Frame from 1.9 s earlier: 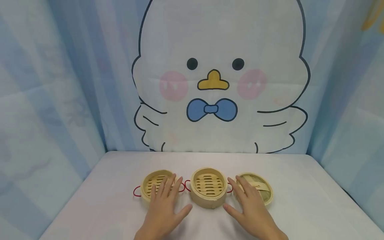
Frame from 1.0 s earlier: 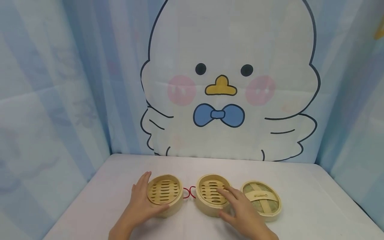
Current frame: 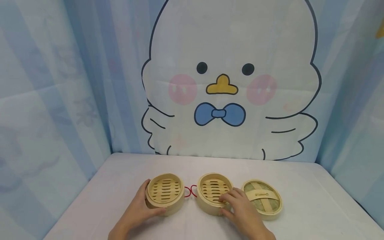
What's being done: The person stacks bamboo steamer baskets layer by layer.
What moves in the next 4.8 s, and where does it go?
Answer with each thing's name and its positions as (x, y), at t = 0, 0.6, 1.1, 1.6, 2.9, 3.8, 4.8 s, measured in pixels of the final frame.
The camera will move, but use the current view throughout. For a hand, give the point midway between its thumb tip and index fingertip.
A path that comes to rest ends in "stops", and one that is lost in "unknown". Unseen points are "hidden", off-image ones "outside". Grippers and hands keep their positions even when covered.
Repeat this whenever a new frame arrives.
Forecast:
bamboo steamer basket with red handles: (215, 193) (214, 191) (199, 171) (172, 172) (162, 183) (162, 186) (162, 186)
right hand: (220, 205) (220, 200) (204, 181) (178, 182) (167, 189) (261, 190) (259, 195)

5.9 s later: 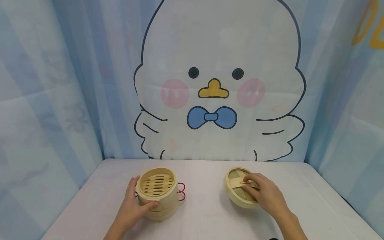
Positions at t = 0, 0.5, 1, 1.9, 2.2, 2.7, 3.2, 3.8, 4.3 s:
woven bamboo steamer lid: (244, 187) (230, 180) (213, 173) (175, 171) (165, 173) (155, 178) (154, 179) stops
right hand: (243, 182) (231, 176) (216, 170) (178, 168) (169, 168) (158, 173) (156, 173) stops

